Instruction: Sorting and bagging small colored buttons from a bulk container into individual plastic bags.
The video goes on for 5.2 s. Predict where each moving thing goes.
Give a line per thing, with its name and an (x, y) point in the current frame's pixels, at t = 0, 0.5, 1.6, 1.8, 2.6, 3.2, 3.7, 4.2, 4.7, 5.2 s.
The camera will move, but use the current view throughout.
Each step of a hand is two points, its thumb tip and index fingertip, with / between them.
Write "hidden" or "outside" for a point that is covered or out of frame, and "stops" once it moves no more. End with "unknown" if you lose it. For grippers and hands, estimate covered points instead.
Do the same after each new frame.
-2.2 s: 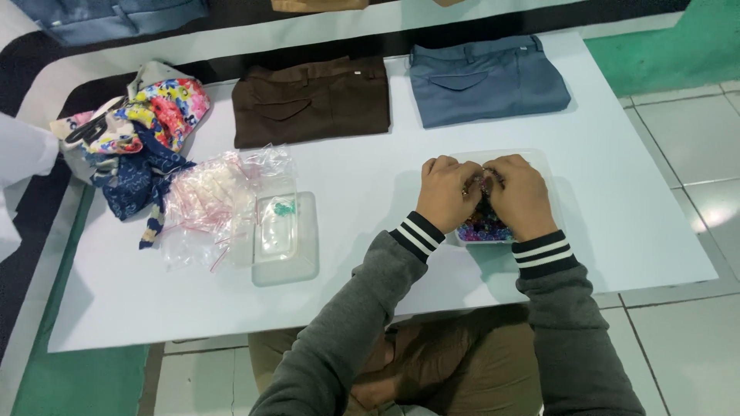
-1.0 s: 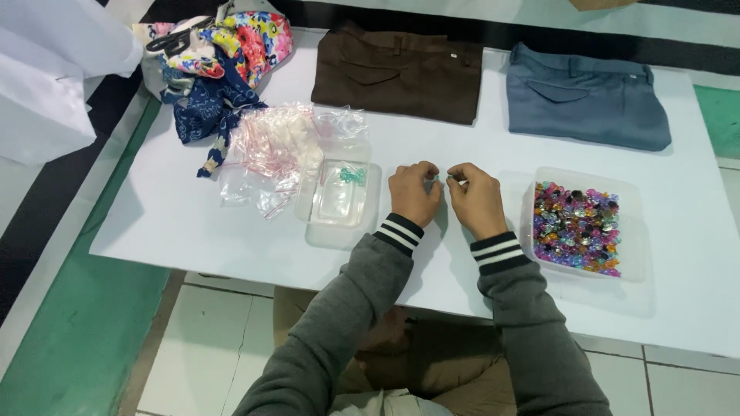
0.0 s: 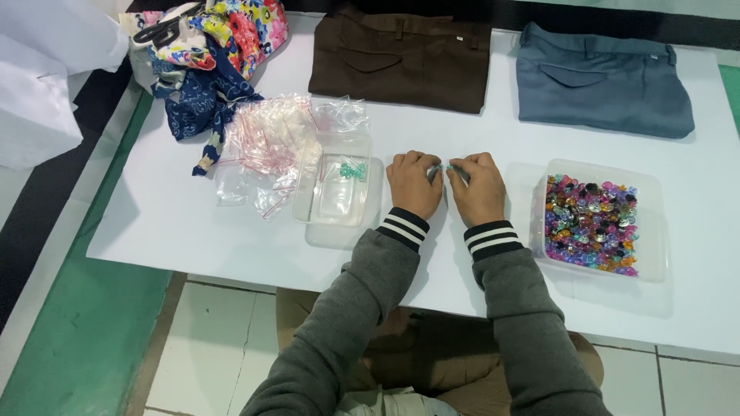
left hand: (436, 173)/(438, 166) (436, 171)/(436, 164) (439, 197)/(432, 180) (440, 205)/(433, 184) (447, 276)/(439, 236) (555, 272)/(566, 248) (562, 247)/(563, 226) (575, 240)/(584, 228) (562, 203)/(574, 196) (548, 208)/(546, 197)
right hand: (452, 171)/(453, 165) (448, 168)/(449, 164) (453, 185)/(460, 175) (453, 189)/(458, 179) (450, 255)/(447, 240) (615, 284)/(615, 262) (591, 247)/(573, 237) (630, 247)/(614, 223) (610, 243)/(599, 214) (590, 219)/(577, 199)

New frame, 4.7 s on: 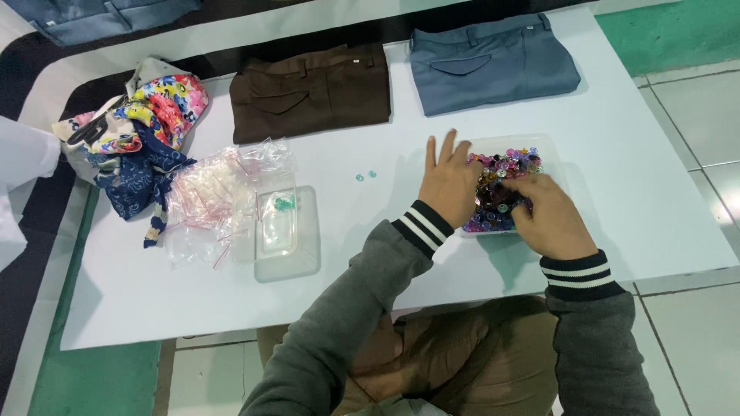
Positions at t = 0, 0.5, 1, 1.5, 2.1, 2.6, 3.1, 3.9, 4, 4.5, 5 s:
left hand: (469, 182)/(476, 173) (461, 189)/(460, 180) (461, 186)/(462, 180) (467, 184)/(472, 170) (473, 173)/(481, 158) (483, 165)/(489, 157) (466, 184)/(469, 184) (468, 180)/(475, 176) (469, 178)/(478, 172) (480, 177)/(491, 172) (462, 167)/(472, 158)
right hand: (520, 205)/(506, 182) (502, 189)/(489, 174) (495, 188)/(492, 183) (500, 184)/(496, 175) (508, 173)/(502, 163) (495, 180)/(498, 157) (504, 185)/(496, 172) (510, 189)/(500, 175) (522, 184)/(515, 168) (528, 182)/(545, 134) (473, 203)/(482, 188)

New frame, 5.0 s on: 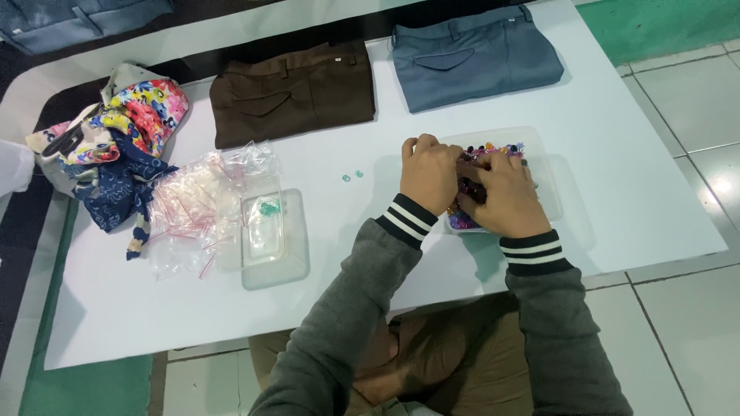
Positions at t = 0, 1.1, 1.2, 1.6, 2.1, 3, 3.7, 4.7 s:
teal translucent button: hidden hidden hidden hidden hidden (470, 160) (382, 194) (353, 188)
left hand: (447, 165)/(456, 156) (455, 164)/(462, 156) (466, 163)/(473, 154) (467, 171)/(476, 155) (448, 165)/(447, 161) (467, 168)/(471, 158) (378, 202)/(381, 190) (346, 195)/(346, 187)
right hand: (459, 201)/(467, 185) (489, 168)/(481, 156) (491, 169)/(482, 155) (484, 175)/(475, 163) (491, 170)/(490, 161) (486, 171)/(486, 165) (454, 181)/(452, 172) (351, 192)/(353, 186)

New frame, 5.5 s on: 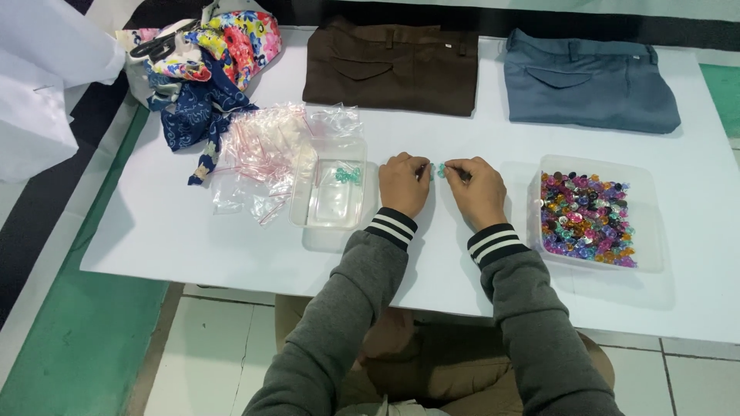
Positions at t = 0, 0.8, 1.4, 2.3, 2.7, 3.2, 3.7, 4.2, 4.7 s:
left hand: (426, 166)/(426, 165) (432, 177)/(429, 168) (438, 240)/(434, 234) (560, 222)/(558, 223) (568, 206)/(579, 201) (617, 206)/(610, 200) (559, 213)/(564, 213) (551, 202)/(561, 199) (546, 202)/(551, 199)
right hand: (450, 170)/(447, 168) (444, 178)/(442, 172) (448, 218)/(451, 213) (611, 249)/(612, 216) (609, 218)/(604, 204) (624, 220)/(622, 200) (589, 237)/(590, 215) (572, 238)/(575, 224) (560, 217)/(567, 209)

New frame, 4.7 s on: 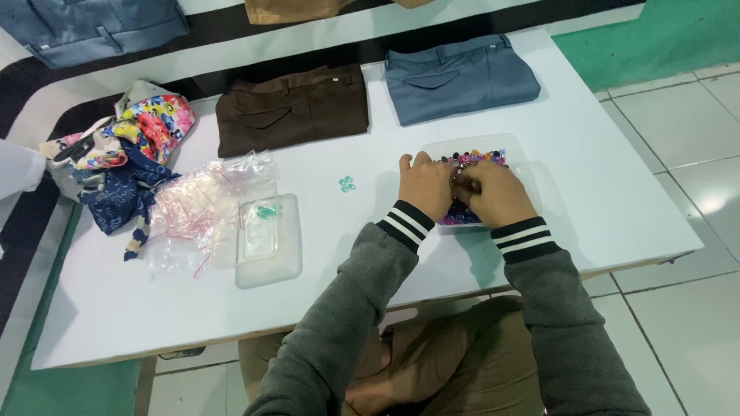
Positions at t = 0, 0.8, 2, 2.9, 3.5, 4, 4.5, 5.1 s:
left hand: (439, 185)/(443, 181) (422, 187)/(421, 182) (456, 174)/(462, 169) (447, 178)/(452, 169) (439, 178)/(448, 162) (444, 182)/(444, 181) (449, 177)/(446, 171) (445, 185)/(447, 184)
right hand: (452, 194)/(458, 186) (469, 162)/(474, 166) (491, 177)/(483, 162) (489, 174)/(476, 156) (503, 153)/(495, 148) (480, 193)/(483, 184) (459, 191)/(464, 183) (479, 180)/(478, 174)

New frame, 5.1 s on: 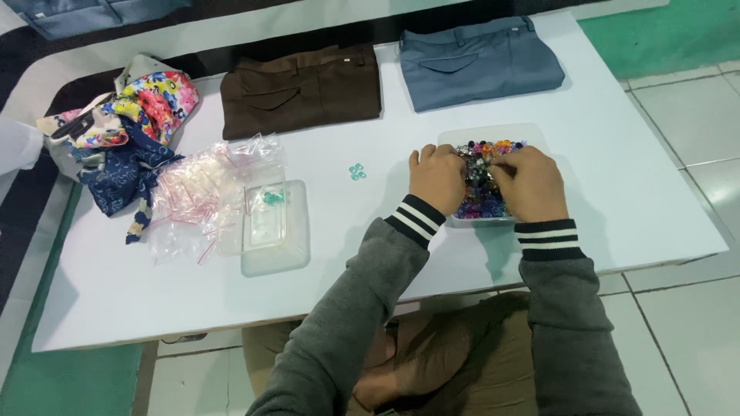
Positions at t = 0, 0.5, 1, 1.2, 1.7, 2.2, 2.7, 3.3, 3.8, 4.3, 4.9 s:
teal translucent button: hidden hidden (358, 202) (352, 199) (349, 195) (348, 187) stops
teal translucent button: hidden hidden (370, 204) (366, 196) (358, 195) (351, 186) stops
left hand: (457, 176)/(460, 175) (454, 177)/(456, 168) (358, 207)/(359, 200) (352, 205)/(354, 198) (350, 198)/(350, 194) (349, 191)/(347, 187) (347, 192)/(345, 189) (345, 192)/(345, 184) (343, 191)/(342, 182) (353, 209)/(349, 207) (380, 289)/(373, 294)
right hand: (494, 172)/(492, 166) (506, 146)/(505, 144) (371, 206)/(368, 198) (368, 200)/(367, 195) (362, 196)/(359, 194) (355, 190)/(356, 189) (359, 189)/(360, 186) (361, 187)/(360, 180) (362, 189)/(362, 179) (366, 206)/(371, 194) (384, 285)/(378, 271)

